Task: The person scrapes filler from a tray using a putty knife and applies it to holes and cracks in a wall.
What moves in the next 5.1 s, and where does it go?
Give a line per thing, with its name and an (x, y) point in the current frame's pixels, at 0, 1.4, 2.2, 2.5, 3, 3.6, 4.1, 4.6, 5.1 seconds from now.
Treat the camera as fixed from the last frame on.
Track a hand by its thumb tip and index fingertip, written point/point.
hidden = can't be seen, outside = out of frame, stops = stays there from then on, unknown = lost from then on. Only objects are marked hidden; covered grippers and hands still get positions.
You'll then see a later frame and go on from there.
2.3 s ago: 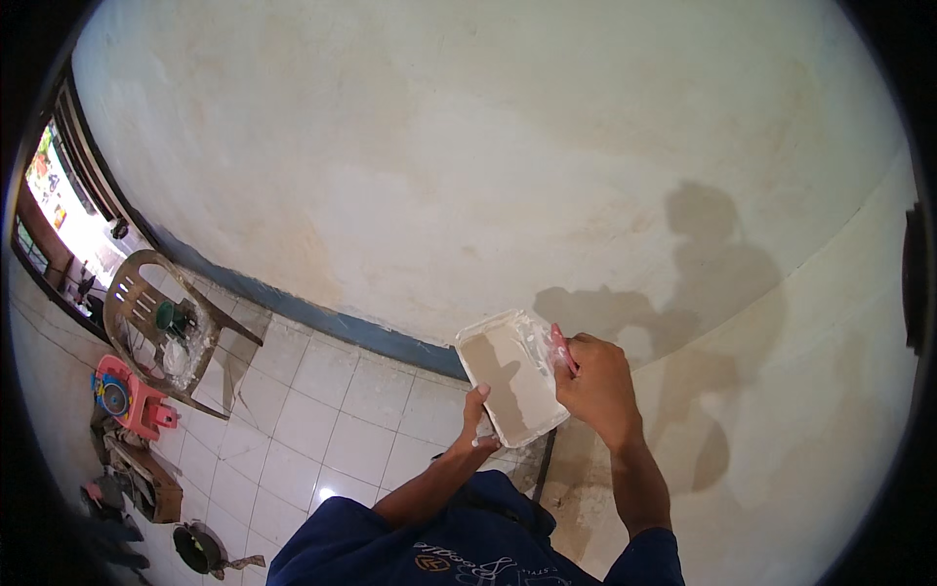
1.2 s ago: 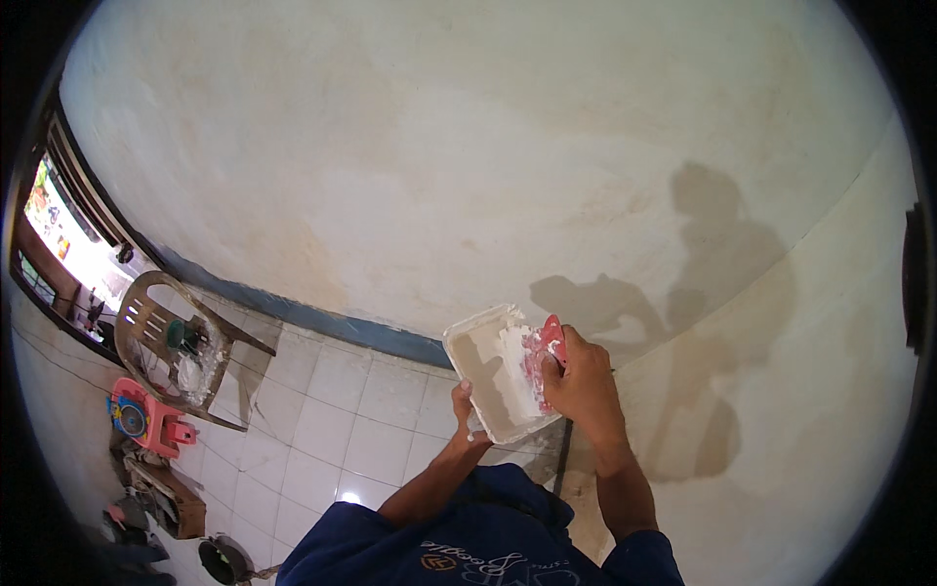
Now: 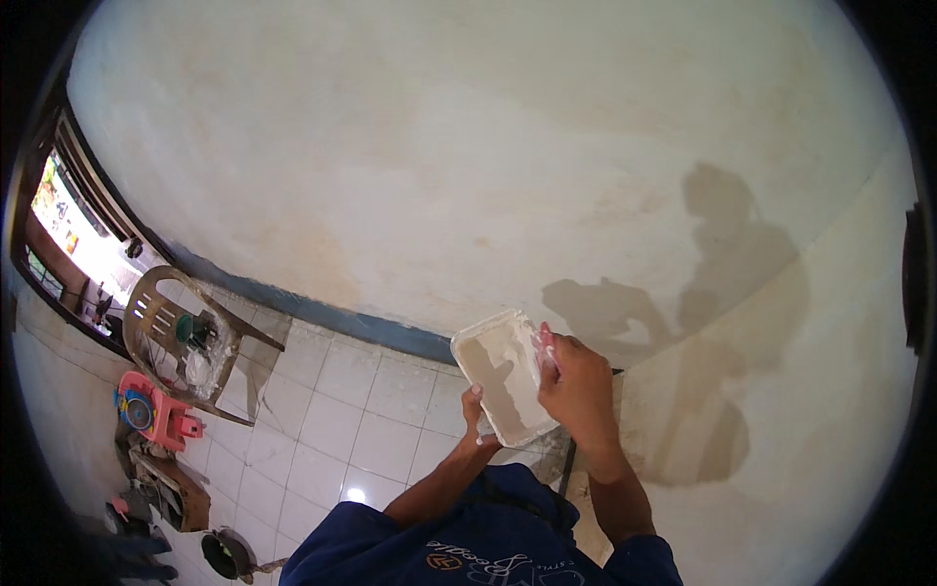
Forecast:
white rectangular filler tray: (508, 378) (507, 364) (502, 364) (513, 363) (527, 367) (514, 377) (496, 375) (485, 366) (490, 357)
red putty knife: (545, 359) (533, 351) (520, 364) (524, 361) (550, 353) (529, 368) (512, 375) (510, 366) (524, 354)
left hand: (475, 384)/(509, 359) (473, 366)/(505, 344) (473, 369)/(506, 347) (485, 368)/(516, 345) (496, 371)/(522, 346) (486, 381)/(518, 353) (471, 381)/(504, 352) (457, 368)/(491, 344) (457, 361)/(491, 336)
right hand: (550, 366)/(545, 341) (538, 345)/(542, 340) (527, 360)/(529, 354) (531, 357)/(534, 351) (555, 349)/(561, 344) (529, 367)/(536, 362) (520, 374)/(525, 371) (512, 368)/(516, 357) (531, 348)/(535, 346)

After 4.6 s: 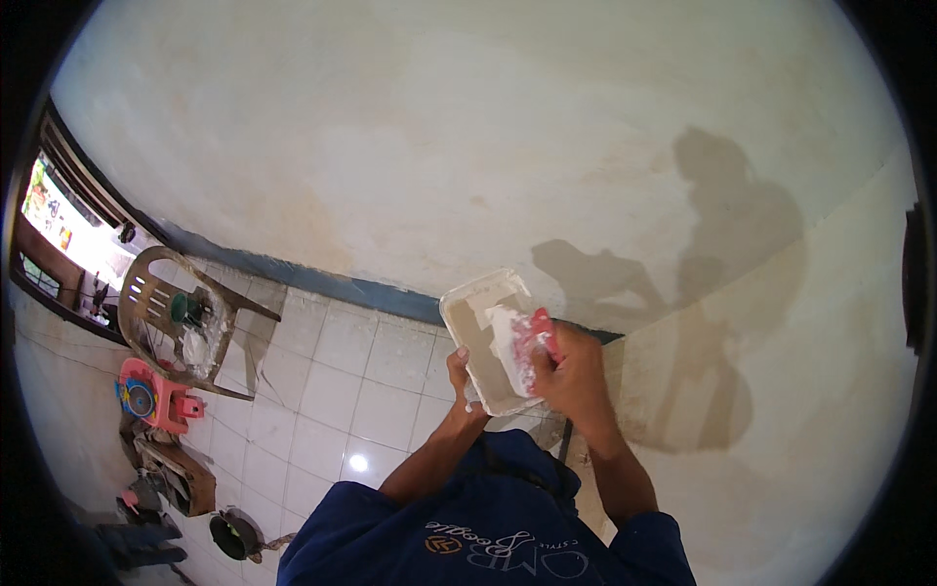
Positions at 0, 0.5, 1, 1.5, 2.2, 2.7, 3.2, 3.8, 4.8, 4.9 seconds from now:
white rectangular filler tray: (495, 343) (501, 333) (491, 343) (499, 352) (508, 346) (523, 364) (559, 366) (566, 391) (625, 378) (623, 374)
red putty knife: (530, 346) (549, 331) (528, 338) (522, 354) (502, 347) (565, 349) (650, 339) (641, 404) (712, 368) (698, 355)
left hand: (460, 348)/(501, 315) (460, 339)/(502, 305) (453, 351)/(498, 318) (470, 359)/(507, 328) (480, 361)/(513, 328) (476, 375)/(520, 343) (512, 375)/(551, 344) (510, 392)/(564, 339) (592, 394)/(622, 352) (598, 390)/(622, 352)
right hand: (532, 348)/(538, 334) (557, 323)/(563, 320) (538, 345)/(527, 318) (531, 362)/(529, 342) (515, 366)/(516, 356) (571, 342)/(583, 342) (655, 328)/(656, 332) (672, 435)/(665, 423) (719, 380)/(720, 363) (702, 363)/(705, 354)

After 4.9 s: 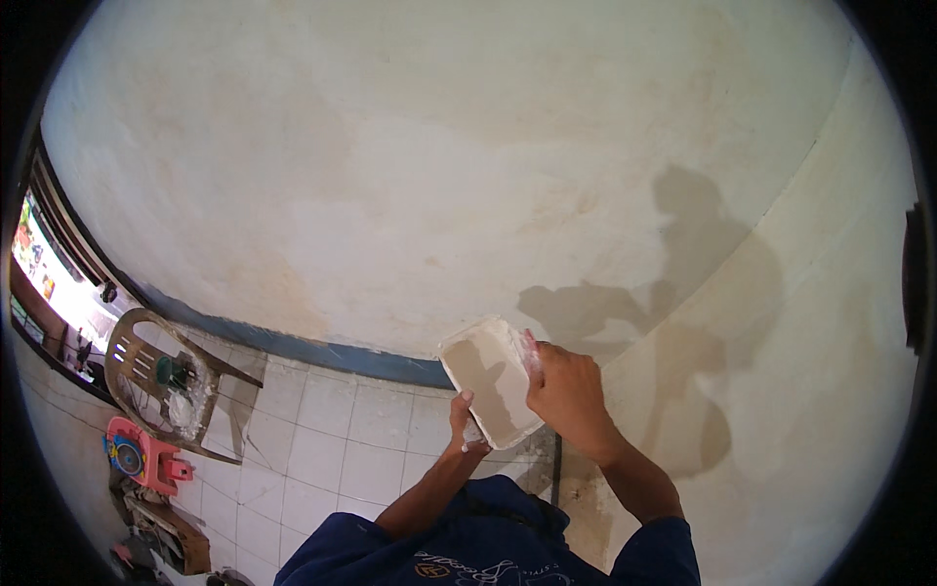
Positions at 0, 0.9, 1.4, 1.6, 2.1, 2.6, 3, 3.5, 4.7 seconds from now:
white rectangular filler tray: (493, 382) (461, 358) (424, 353) (425, 353) (423, 356) (418, 364) (404, 370) (395, 363) (487, 309)
red putty knife: (530, 359) (465, 340) (427, 341) (444, 334) (446, 341) (435, 348) (416, 351) (411, 345) (512, 292)
left hand: (465, 392)/(497, 367) (427, 361)/(461, 339) (389, 355)/(431, 334) (388, 354)/(431, 331) (382, 361)/(421, 338) (379, 369)/(419, 344) (364, 376)/(404, 351) (356, 366)/(398, 344) (458, 305)/(489, 294)
right hand: (533, 364)/(539, 358) (473, 340)/(474, 338) (436, 339)/(438, 338) (449, 334)/(458, 332) (455, 332)/(464, 331) (441, 341)/(451, 339) (422, 347)/(434, 346) (417, 340)/(426, 338) (520, 286)/(526, 290)

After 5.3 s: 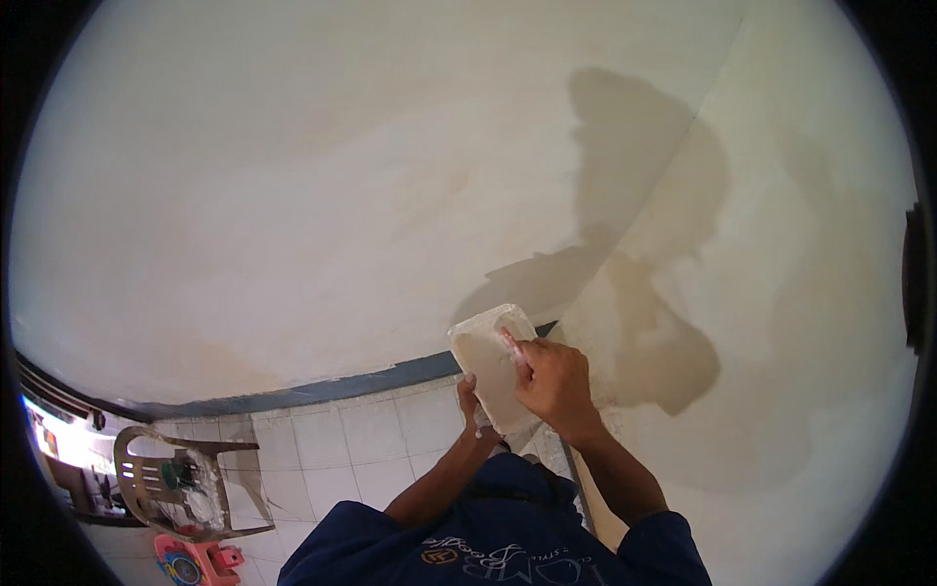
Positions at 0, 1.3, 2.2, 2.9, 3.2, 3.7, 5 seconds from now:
white rectangular filler tray: (499, 368) (635, 315) (639, 359) (568, 299) (594, 352) (495, 248) (568, 140)
red putty knife: (512, 352) (673, 295) (659, 340) (601, 283) (663, 336) (498, 215) (605, 98)
left hand: (467, 374)/(498, 345) (608, 322)/(622, 295) (622, 371)/(631, 342) (540, 301)/(564, 282) (552, 357)/(584, 323) (460, 248)/(499, 236) (536, 129)/(561, 136)
right hand: (520, 359)/(529, 361) (683, 291)/(687, 291) (668, 355)/(662, 339) (609, 278)/(619, 282) (672, 323)/(680, 334) (505, 219)/(513, 228) (607, 100)/(617, 108)

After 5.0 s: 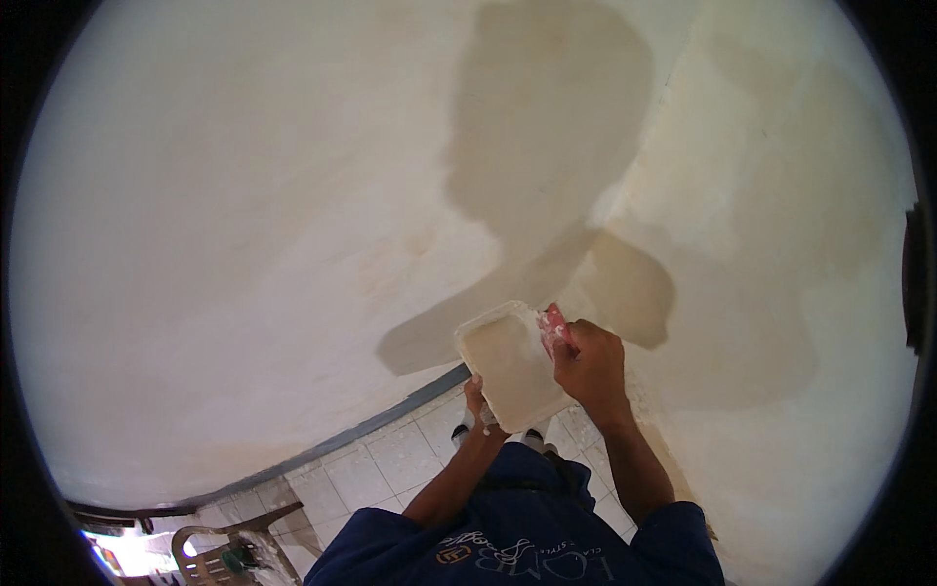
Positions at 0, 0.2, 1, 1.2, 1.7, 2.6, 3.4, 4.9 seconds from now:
white rectangular filler tray: (514, 366) (576, 364) (626, 405) (614, 414) (656, 407) (552, 512) (596, 537) (511, 558)
red putty knife: (552, 334) (617, 340) (647, 401) (642, 412) (696, 397) (685, 413) (765, 420) (678, 529)
left hand: (473, 378)/(505, 346) (546, 374)/(567, 346) (606, 412)/(620, 388) (588, 424)/(604, 399) (625, 418)/(643, 386) (501, 517)/(538, 489) (565, 555)/(594, 505) (468, 574)/(496, 532)
right hand: (554, 341)/(569, 349) (618, 346)/(630, 352) (657, 395)/(656, 395) (655, 402)/(652, 400) (709, 396)/(700, 390) (672, 437)/(680, 424) (757, 432)/(757, 426) (675, 525)/(688, 521)

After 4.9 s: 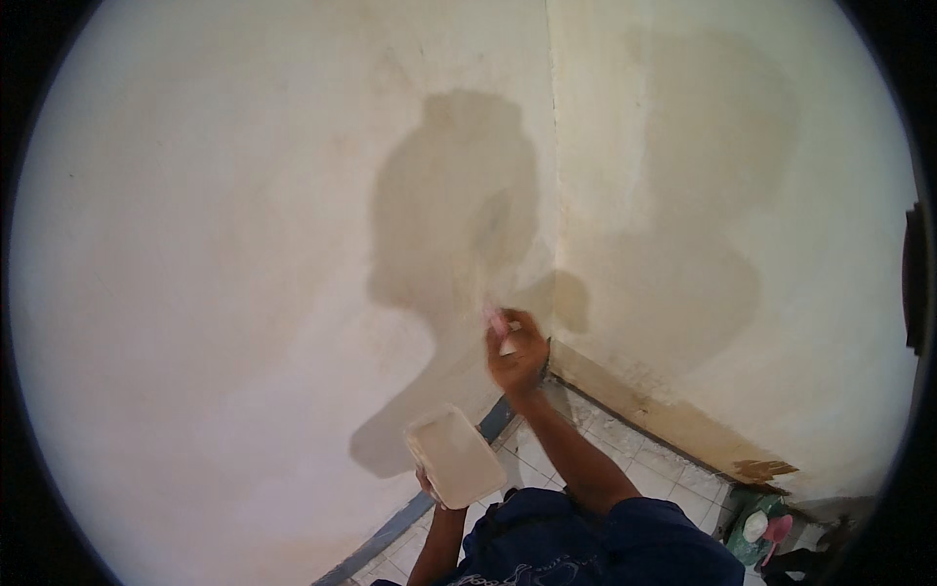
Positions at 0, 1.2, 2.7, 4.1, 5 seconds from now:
white rectangular filler tray: (455, 457) (418, 488) (708, 370) (581, 408) (581, 372)
red putty knife: (496, 319) (505, 333) (686, 214) (623, 361) (605, 338)
left hand: (412, 467)/(438, 433) (380, 497)/(411, 462) (712, 396)/(684, 357) (551, 432)/(561, 397) (556, 391)/(562, 363)
right hand: (491, 316)/(493, 305) (502, 343)/(501, 336) (698, 238)/(697, 229) (631, 350)/(631, 345) (609, 319)/(609, 326)

